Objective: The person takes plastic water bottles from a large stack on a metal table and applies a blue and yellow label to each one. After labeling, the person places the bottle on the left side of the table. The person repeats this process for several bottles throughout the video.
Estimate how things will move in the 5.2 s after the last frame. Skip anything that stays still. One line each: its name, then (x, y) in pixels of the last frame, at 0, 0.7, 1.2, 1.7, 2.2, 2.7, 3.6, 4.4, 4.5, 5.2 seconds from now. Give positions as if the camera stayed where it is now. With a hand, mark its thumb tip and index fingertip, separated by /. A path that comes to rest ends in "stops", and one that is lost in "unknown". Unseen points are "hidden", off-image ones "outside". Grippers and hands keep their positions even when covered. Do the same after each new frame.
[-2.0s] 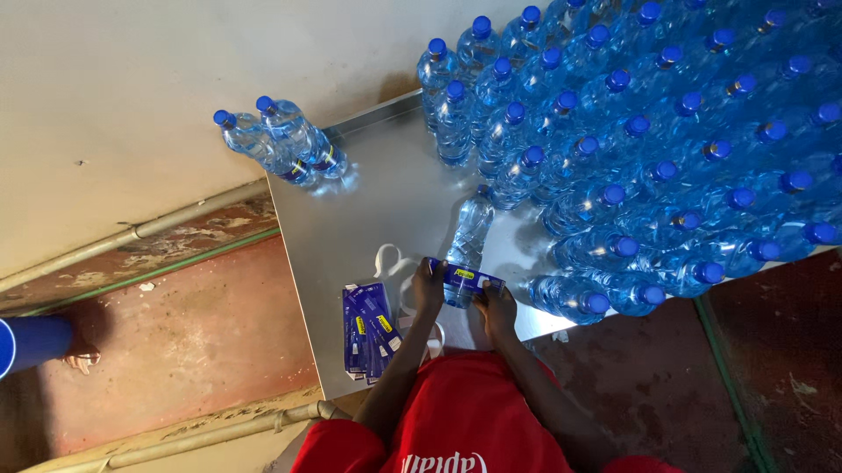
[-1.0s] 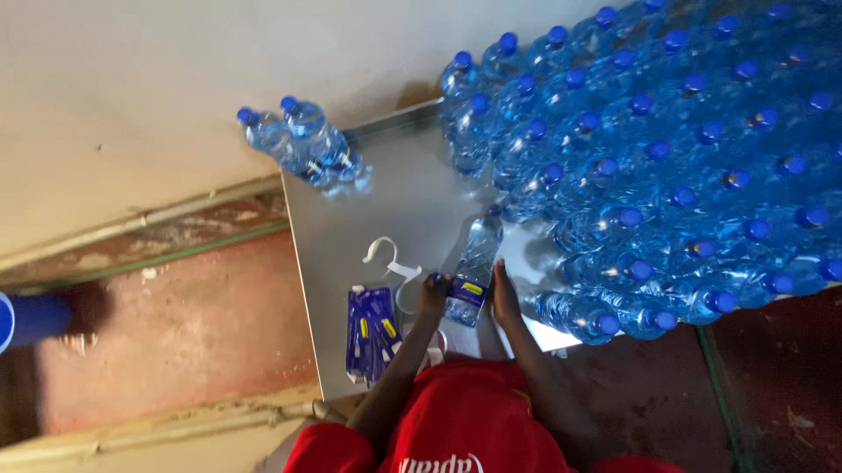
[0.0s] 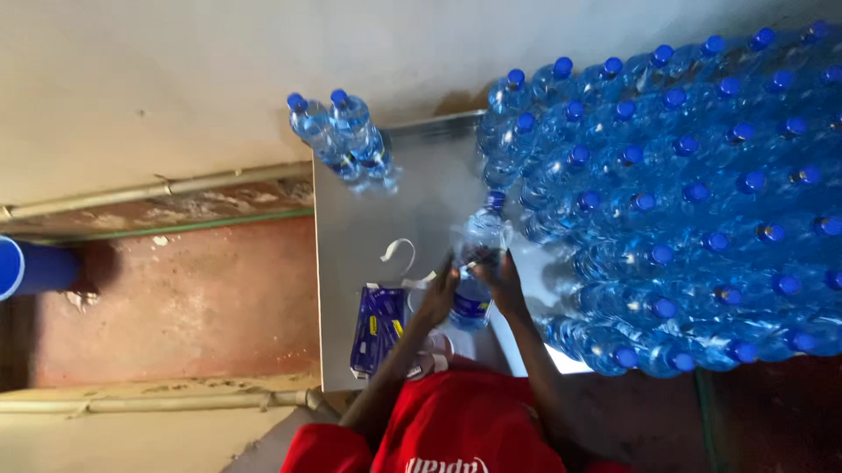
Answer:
clear water bottle with blue cap: (479, 260) (391, 142) stops
blue and yellow label: (470, 305) hidden hidden (406, 165) stops
blue and yellow label: hidden hidden (402, 340) (420, 313) (479, 272) (497, 281) (466, 253) (539, 288) (579, 289) (504, 272)
white backing paper strip: hidden hidden hidden hidden hidden hidden (485, 375) (481, 335) stops
white backing paper strip: hidden hidden hidden hidden hidden hidden hidden (508, 289) (497, 290) (496, 342)
left hand: (465, 271)/(462, 262) (411, 128)/(354, 106) (403, 147)/(354, 121) (398, 234)/(408, 239) (481, 258)/(485, 259) (499, 275)/(499, 276) (462, 234)/(462, 223) (484, 261)/(489, 268) (473, 269)/(470, 275) (490, 266)/(494, 260)
right hand: (464, 267)/(479, 235) (406, 304)/(419, 273) (382, 338)/(398, 330) (416, 309)/(412, 307) (503, 267)/(499, 269) (511, 276)/(508, 274) (507, 366)/(511, 354) (566, 307)/(567, 299) (619, 315)/(625, 305) (518, 347)/(539, 311)

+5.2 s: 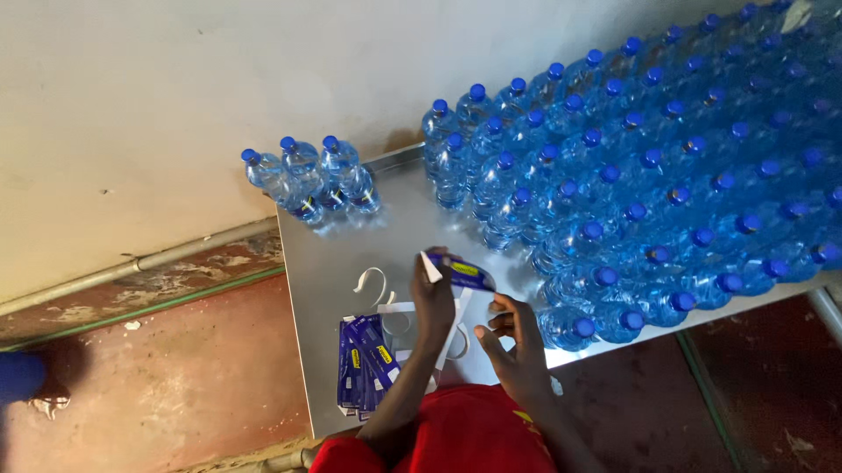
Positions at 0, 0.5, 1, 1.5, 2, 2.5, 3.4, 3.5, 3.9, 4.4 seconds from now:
clear water bottle with blue cap: (507, 221) (507, 221) (509, 216) (464, 264) (460, 267) (460, 267) (454, 277) (449, 276) (453, 280) (456, 273)
blue and yellow label: (460, 271) (474, 269) (476, 284) (476, 302) (454, 301) (460, 303) (455, 309) (450, 305) (452, 309) (458, 313)
left hand: (447, 266)/(450, 262) (462, 267)/(454, 239) (529, 237)/(496, 205) (475, 297)/(454, 259) (431, 280)/(430, 288) (437, 289)/(431, 303) (438, 296)/(443, 298) (436, 301)/(445, 301) (428, 289)/(435, 296) (441, 283)/(452, 299)
right hand: (483, 334)/(498, 300) (534, 287)/(536, 286) (512, 295)/(520, 297) (488, 273)/(493, 279) (482, 286)/(492, 291) (492, 281)/(499, 288) (466, 288)/(463, 289) (468, 290)/(463, 288) (462, 268)/(451, 283) (442, 253)/(461, 251)

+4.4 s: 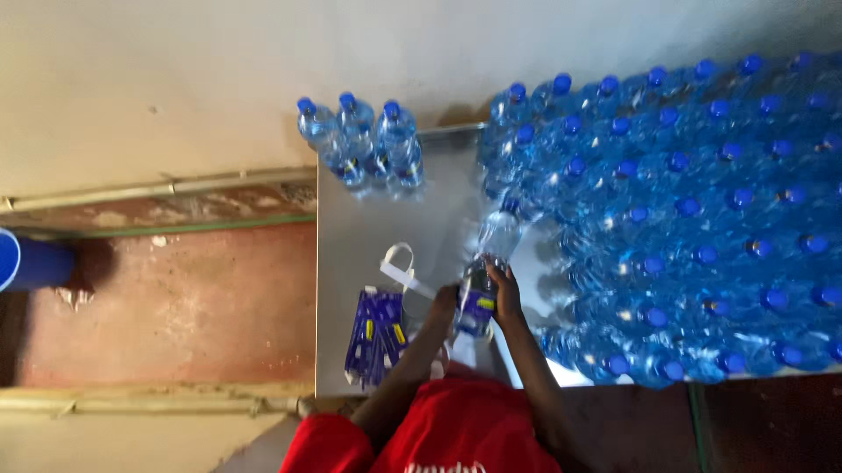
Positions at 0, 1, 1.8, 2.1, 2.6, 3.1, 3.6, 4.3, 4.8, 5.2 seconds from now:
clear water bottle with blue cap: (400, 145) (400, 145) (392, 119) (397, 136) stops
clear water bottle with blue cap: (488, 267) (449, 185) (429, 128) (436, 135) stops
blue and yellow label: (479, 304) (448, 206) (440, 173) (437, 161) stops
blue and yellow label: hidden hidden hidden hidden (395, 336) (463, 279) (490, 301) (445, 254) (507, 289) (527, 287)
white backing paper strip: hidden hidden hidden hidden hidden hidden hidden (480, 321) (485, 345) (485, 345)
left hand: (472, 274)/(479, 291) (413, 269)/(401, 254) (420, 162)/(402, 136) (415, 177)/(404, 159) (355, 239)/(362, 237) (465, 260)/(470, 268) (495, 288)/(493, 291) (424, 243)/(426, 242) (510, 295)/(507, 285) (440, 252)/(449, 267)
right hand: (482, 245)/(499, 245) (425, 183)/(455, 152) (400, 146)/(429, 99) (412, 188)/(435, 165) (380, 334)/(398, 337) (469, 299)/(465, 279) (511, 290)/(504, 294) (500, 351)/(495, 348) (516, 299)/(511, 293) (559, 302)/(557, 296)

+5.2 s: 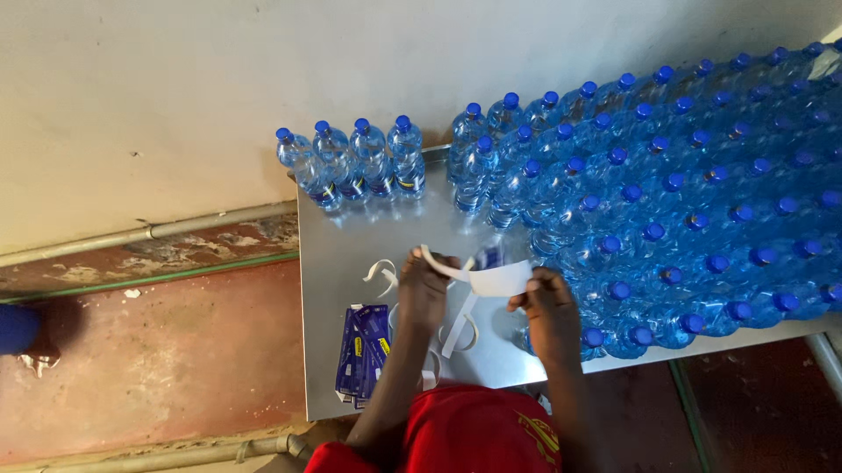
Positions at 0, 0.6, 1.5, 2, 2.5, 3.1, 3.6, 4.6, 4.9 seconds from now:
clear water bottle with blue cap: (514, 197) (514, 197) (514, 197) (514, 197) (514, 197) (497, 228) (478, 274) stops
blue and yellow label: (501, 277) (557, 273) (537, 287) (462, 260) (504, 260) (494, 261) (473, 281) (471, 308) (467, 308)
white backing paper strip: (445, 267) (472, 342) (474, 362) (475, 370) stops
left hand: (419, 253)/(428, 266) (496, 302)/(523, 354) (522, 334)/(503, 283) (444, 254)/(457, 248) (481, 264)/(484, 244) (519, 242)/(495, 235) (469, 275)/(464, 275) (455, 285)/(450, 293) (455, 282)/(453, 295)
right hand: (531, 289)/(529, 284) (612, 281)/(613, 275) (540, 313)/(533, 297) (491, 316)/(541, 273) (559, 280)/(565, 274) (533, 280)/(538, 280) (495, 285)/(500, 286) (496, 307)/(496, 311) (485, 306)/(484, 312)

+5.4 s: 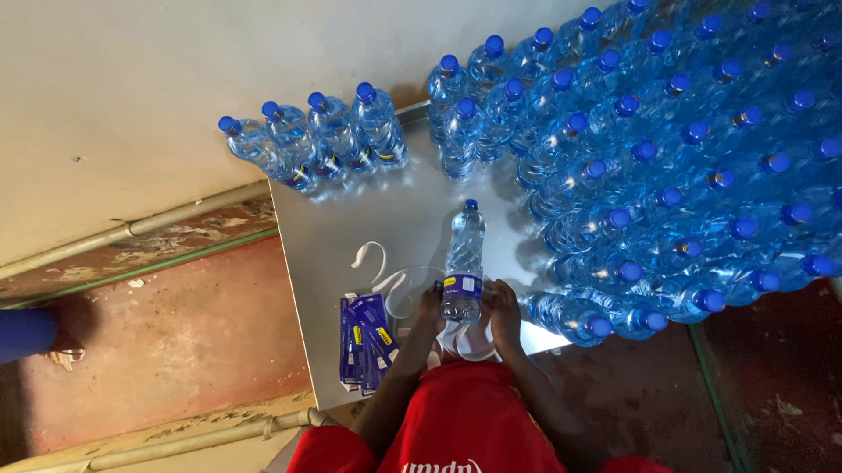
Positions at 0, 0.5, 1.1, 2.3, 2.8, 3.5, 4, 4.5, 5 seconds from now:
clear water bottle with blue cap: (463, 260) (471, 261) (477, 249) (273, 212) (261, 193) (267, 199) stops
blue and yellow label: (460, 286) (464, 285) (465, 285) hidden hidden (291, 215) stops
blue and yellow label: hidden hidden hidden (376, 337) (384, 327) (428, 261) (451, 297) (453, 295) (454, 274)
left hand: (454, 276)/(460, 289) (447, 268)/(445, 281) (417, 271)/(428, 263) (297, 200)/(232, 201) (288, 183)/(223, 176) (423, 253)/(428, 256) (455, 280)/(458, 280) (445, 278)/(451, 283) (449, 272)/(447, 273)
right hand: (486, 280)/(487, 273) (454, 237)/(478, 243) (497, 238)/(464, 220) (391, 315)/(399, 278) (363, 338)/(382, 339) (443, 280)/(440, 275) (473, 282)/(466, 281) (474, 280)/(471, 281) (469, 286)/(475, 261)

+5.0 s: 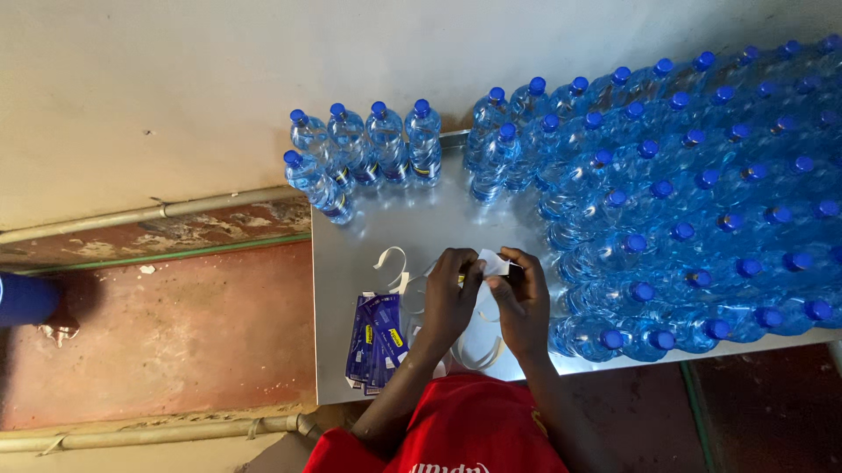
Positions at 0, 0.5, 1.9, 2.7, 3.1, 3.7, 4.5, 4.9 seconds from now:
clear water bottle with blue cap: (493, 163) (493, 163) (493, 163) (493, 163) (493, 163) (493, 163) (485, 239) (493, 241)
blue and yellow label: (487, 265) (432, 248) (587, 268) (619, 269) (507, 288) (530, 248) (496, 241) (482, 261)
white backing paper strip: hidden (465, 318) (501, 300) (501, 300) (501, 300) (501, 300) hidden hidden
white backing paper strip: hidden hidden (529, 331) (488, 344) (482, 353) stops
left hand: (480, 267)/(478, 269) (408, 238)/(411, 240) (518, 345)/(513, 353) (500, 327)/(492, 321) (514, 295)/(508, 260) (505, 242)/(480, 201) (486, 247)/(474, 230) (456, 247)/(454, 251)
right hand: (498, 280)/(505, 261) (473, 333)/(471, 324) (612, 276)/(614, 268) (660, 291)/(661, 279) (508, 301)/(510, 279) (560, 270)/(563, 267) (505, 247)/(509, 250) (508, 263)/(509, 263)

